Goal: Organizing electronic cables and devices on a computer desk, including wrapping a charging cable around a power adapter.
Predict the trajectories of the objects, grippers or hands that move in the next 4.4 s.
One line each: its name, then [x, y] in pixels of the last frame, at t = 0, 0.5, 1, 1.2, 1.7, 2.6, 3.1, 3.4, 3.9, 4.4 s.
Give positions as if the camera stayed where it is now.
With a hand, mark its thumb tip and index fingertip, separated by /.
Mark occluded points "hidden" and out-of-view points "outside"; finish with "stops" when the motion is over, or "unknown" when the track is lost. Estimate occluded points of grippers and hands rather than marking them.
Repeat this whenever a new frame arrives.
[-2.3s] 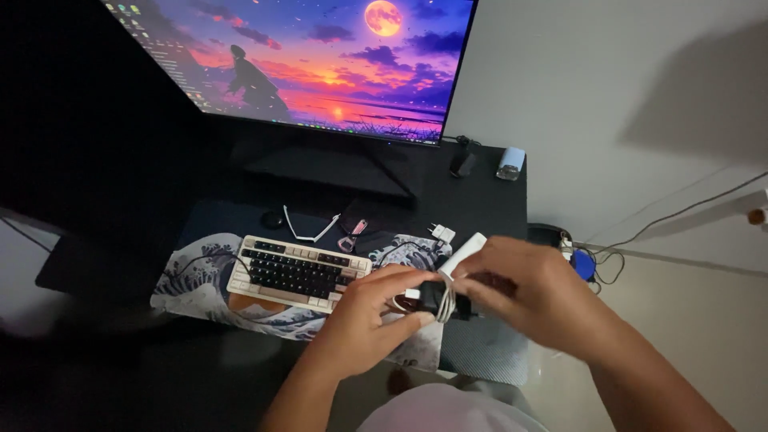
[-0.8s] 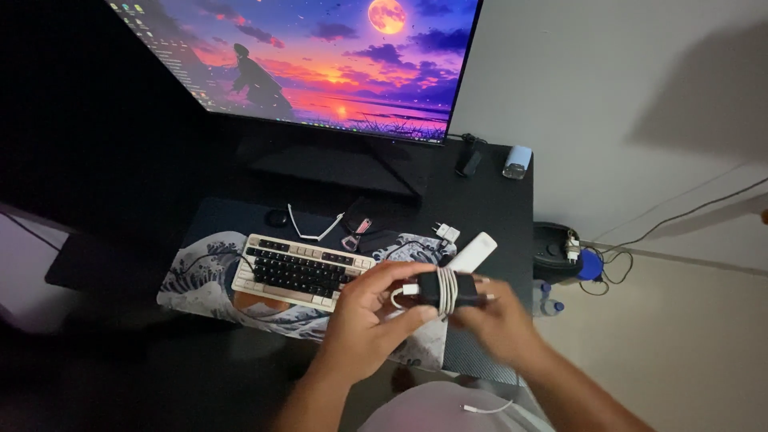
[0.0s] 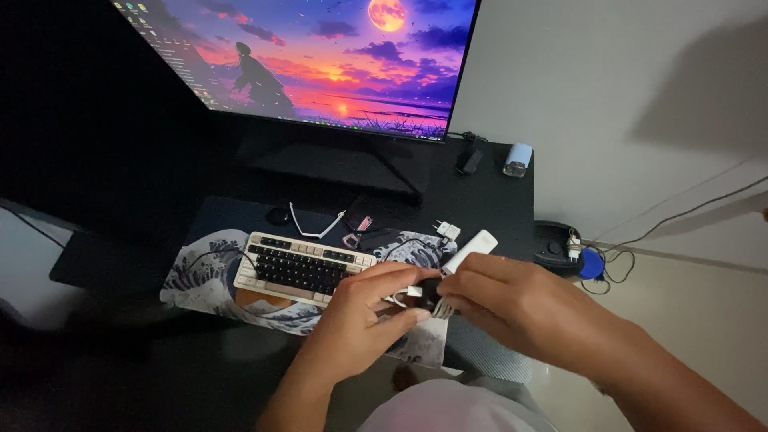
black charger with white cable: [437, 296] [446, 283] [439, 294] [434, 310] [427, 294] [435, 309] [435, 310] [439, 316] [461, 304] [554, 269]
left hand: [424, 314]/[437, 273] [429, 304]/[432, 263] [434, 309]/[438, 276] [432, 324]/[443, 291] [421, 288]/[423, 269] [435, 310]/[445, 296] [435, 314]/[442, 297] [440, 315]/[448, 301] [454, 297]/[465, 280] [567, 271]/[549, 261]
right hand: [454, 307]/[443, 296] [452, 307]/[442, 312] [470, 370]/[463, 334] [462, 315]/[451, 308] [447, 291]/[444, 298] [452, 289]/[445, 273] [457, 289]/[443, 281] [454, 282]/[447, 281] [494, 278]/[486, 267] [565, 295]/[557, 292]

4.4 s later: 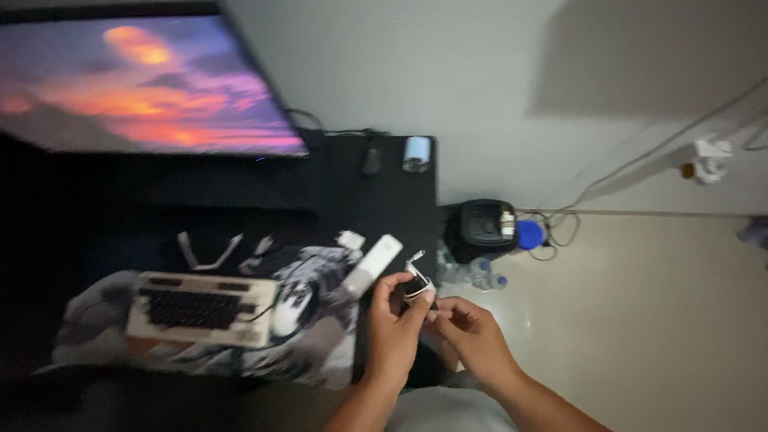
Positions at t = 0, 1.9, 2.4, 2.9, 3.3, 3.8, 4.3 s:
black charger with white cable: [419, 289] [480, 216] stops
white charger with black cable: [350, 241] [350, 241] [350, 241] [350, 241] [354, 233] [342, 230] [288, 321]
right hand: [432, 315]/[427, 311] [491, 226]/[487, 233] [467, 261]/[458, 274] [374, 282]/[370, 280] [333, 236]/[343, 231] [314, 243]/[321, 225] [213, 349]/[217, 327]

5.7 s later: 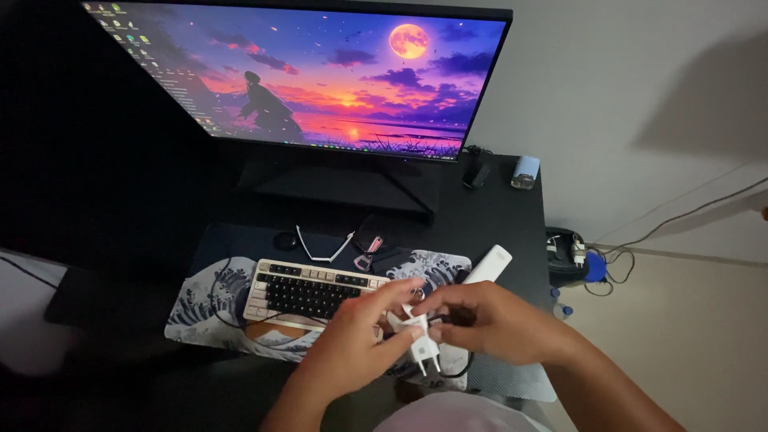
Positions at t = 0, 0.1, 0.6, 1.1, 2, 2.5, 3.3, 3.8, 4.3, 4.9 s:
white charger with black cable: [420, 341] [417, 340] [414, 303] [418, 314] [422, 297] [393, 280] [421, 319] [423, 301] [435, 322] [440, 328]
left hand: [418, 330]/[422, 282] [421, 331]/[429, 292] [396, 295]/[396, 281] [398, 308]/[399, 301] [425, 313]/[411, 298] [399, 300]/[386, 279] [413, 336]/[410, 309] [425, 315]/[415, 301] [430, 332]/[428, 311] [440, 338]/[440, 315]
right hand: [429, 331]/[413, 323] [423, 332]/[410, 325] [458, 300]/[450, 290] [450, 310]/[447, 306] [435, 350]/[439, 364] [436, 370]/[424, 369] [446, 309]/[427, 306] [429, 365]/[434, 373] [463, 298]/[454, 293] [468, 287]/[463, 285]

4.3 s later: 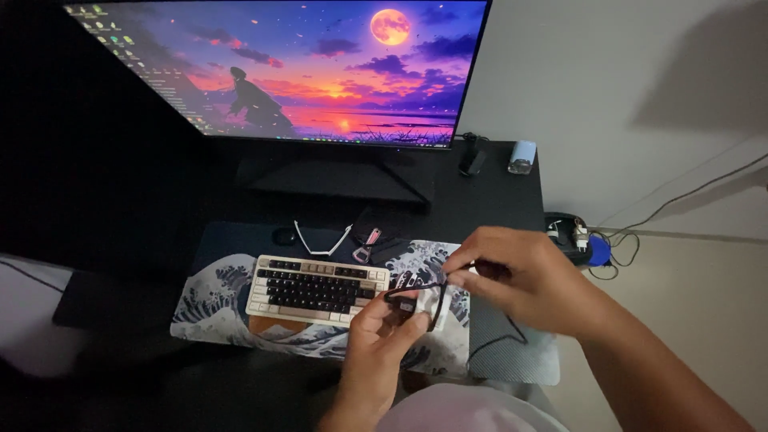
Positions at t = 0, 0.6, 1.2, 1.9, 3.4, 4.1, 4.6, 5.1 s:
white charger with black cable: [432, 307] [439, 312] [417, 278] [433, 305] [436, 301] [446, 323] [417, 279] [440, 307]
left hand: [425, 316]/[423, 295] [435, 321]/[435, 299] [414, 291]/[407, 279] [421, 319]/[422, 294] [423, 318]/[418, 293] [432, 332]/[433, 307] [407, 295]/[405, 278] [428, 317]/[433, 295]
right hand: [453, 279]/[444, 274] [460, 269]/[456, 268] [426, 323]/[411, 310] [454, 274]/[441, 274] [439, 326]/[437, 338] [470, 280]/[465, 277] [436, 343]/[424, 342] [469, 301]/[458, 288]

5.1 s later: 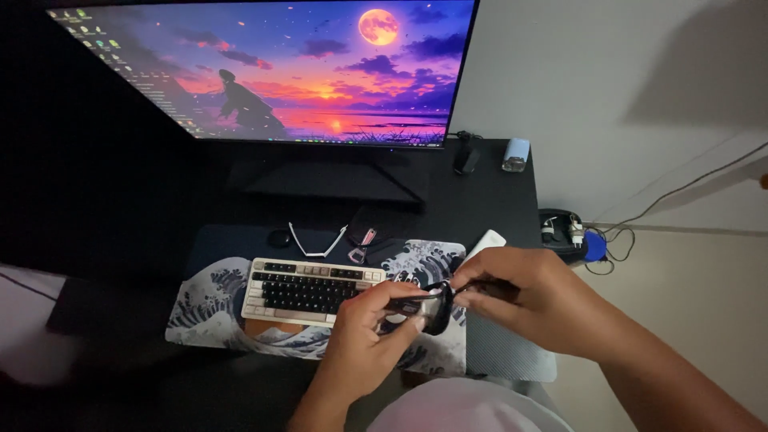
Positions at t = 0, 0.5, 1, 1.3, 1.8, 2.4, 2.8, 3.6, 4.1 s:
white charger with black cable: [433, 308] [436, 310] [446, 289] [429, 302] [432, 308] [419, 292] [430, 298] [427, 306] [452, 322]
left hand: [421, 319]/[426, 296] [410, 324]/[431, 303] [398, 296]/[405, 256] [422, 313]/[423, 274] [431, 320]/[431, 278] [416, 303]/[409, 264] [426, 311]/[420, 273] [426, 317]/[423, 276] [448, 330]/[452, 297]
right hand: [461, 303]/[450, 290] [460, 317]/[463, 318] [473, 331]/[469, 332] [442, 344]/[449, 348] [463, 317]/[462, 312] [467, 290]/[466, 288] [452, 311]/[445, 309] [444, 317]/[440, 310] [448, 294]/[452, 294]

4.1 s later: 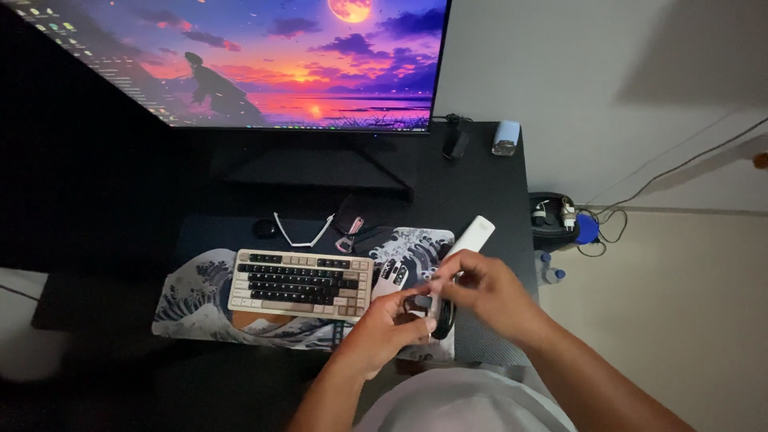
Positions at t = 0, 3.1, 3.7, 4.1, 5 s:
white charger with black cable: [437, 313] [544, 224] stops
left hand: [433, 321]/[437, 287] [557, 310]/[551, 308] [458, 277]/[456, 269] [423, 259]/[427, 246] [480, 255]/[451, 227]
right hand: [432, 285]/[436, 285] [569, 222]/[569, 225] [519, 270]/[511, 273] [485, 276]/[481, 277] [500, 278]/[493, 264]

